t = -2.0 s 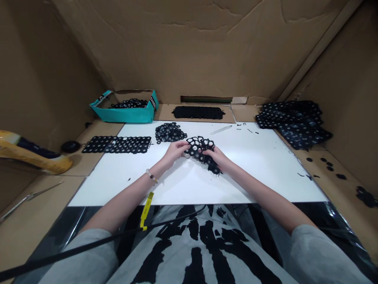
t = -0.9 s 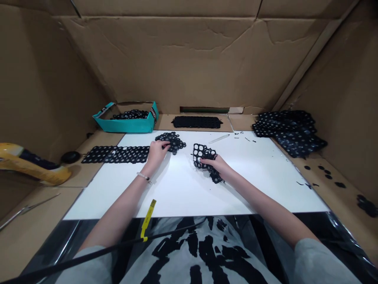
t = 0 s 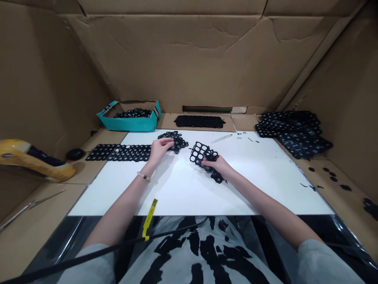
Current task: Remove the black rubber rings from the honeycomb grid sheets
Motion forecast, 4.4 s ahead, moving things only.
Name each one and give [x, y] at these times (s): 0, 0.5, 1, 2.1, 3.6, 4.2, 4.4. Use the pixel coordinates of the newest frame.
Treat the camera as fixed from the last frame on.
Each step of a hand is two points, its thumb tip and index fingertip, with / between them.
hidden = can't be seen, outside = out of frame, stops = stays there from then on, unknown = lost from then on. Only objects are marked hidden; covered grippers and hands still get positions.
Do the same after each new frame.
left hand: [176, 143]/[175, 142] [197, 161]/[195, 158] [171, 140]/[172, 140] [172, 142]/[173, 137] [197, 160]/[197, 160] [184, 149]/[182, 147] [200, 166]/[197, 161]

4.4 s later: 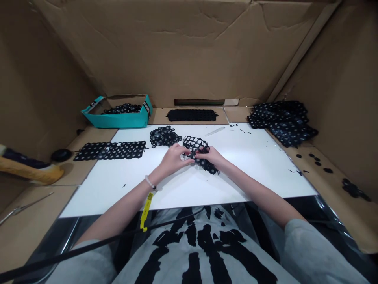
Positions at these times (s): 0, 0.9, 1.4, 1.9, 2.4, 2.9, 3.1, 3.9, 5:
left hand: [193, 160]/[191, 155] [191, 154]/[191, 154] [166, 137]/[165, 135] [193, 155]/[192, 151] [167, 138]/[167, 138] [195, 158]/[193, 154] [190, 152]/[189, 151] [195, 160]/[194, 155] [164, 135]/[164, 134]

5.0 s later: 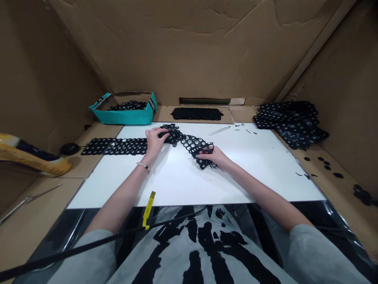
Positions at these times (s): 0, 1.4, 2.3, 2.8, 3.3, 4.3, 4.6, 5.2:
left hand: [169, 133]/[168, 131] [167, 132]/[167, 131] [194, 153]/[194, 152] [194, 153]/[193, 155] [191, 150]/[192, 152] [197, 156]/[196, 153] [197, 155]/[196, 153] [194, 155]/[196, 152]
right hand: [197, 157]/[200, 154] [197, 157]/[199, 154] [202, 148]/[199, 145] [196, 154]/[198, 154] [194, 156]/[200, 156] [197, 153]/[198, 154] [197, 154]/[198, 154] [195, 156]/[197, 156]

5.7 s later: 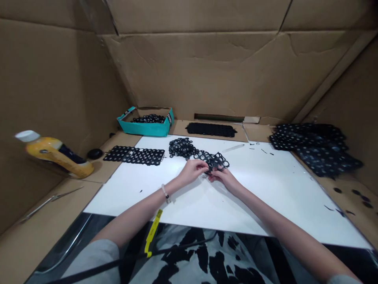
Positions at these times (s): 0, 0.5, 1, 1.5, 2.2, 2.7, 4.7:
black honeycomb rubber grid sheet: [211, 159] [210, 162] [235, 170] [220, 112] [212, 128] hidden [212, 128]
white pen-shaped pick tool: [234, 148] [234, 148] [234, 148] [234, 148] [234, 148] [234, 148] [258, 146]
left hand: [209, 168]/[209, 169] [177, 142]/[177, 142] [175, 142]/[173, 132] [178, 144]/[179, 135] [180, 147]/[183, 138] [180, 146]/[182, 138] [145, 180]/[146, 182]
right hand: [210, 170]/[213, 171] [219, 168]/[217, 172] [260, 168]/[260, 175] [232, 100]/[222, 105] [228, 125]/[228, 127] unknown

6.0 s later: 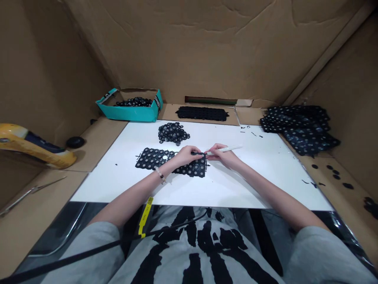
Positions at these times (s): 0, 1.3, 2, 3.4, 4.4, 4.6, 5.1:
white pen-shaped pick tool: [225, 149] [221, 154] [227, 150] [226, 150] [225, 153] [226, 153] [222, 157]

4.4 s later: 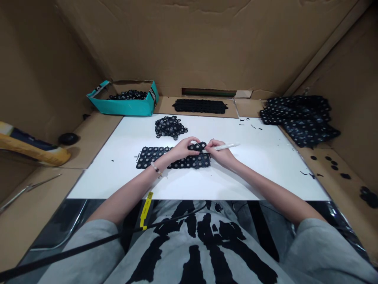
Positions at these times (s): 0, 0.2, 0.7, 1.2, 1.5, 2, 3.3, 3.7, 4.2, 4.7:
black grid sheet filled with rings: [174, 157] [174, 157] [174, 156] [180, 156] [181, 157] [180, 157] [183, 158] [183, 158] [183, 158] [188, 159]
left hand: [200, 153]/[200, 145] [200, 153]/[201, 143] [201, 153]/[201, 142] [200, 149]/[199, 148] [201, 149]/[200, 148] [200, 154]/[199, 149] [200, 151]/[198, 150] [199, 157]/[193, 155] [198, 156]/[190, 156] [195, 152]/[193, 152]

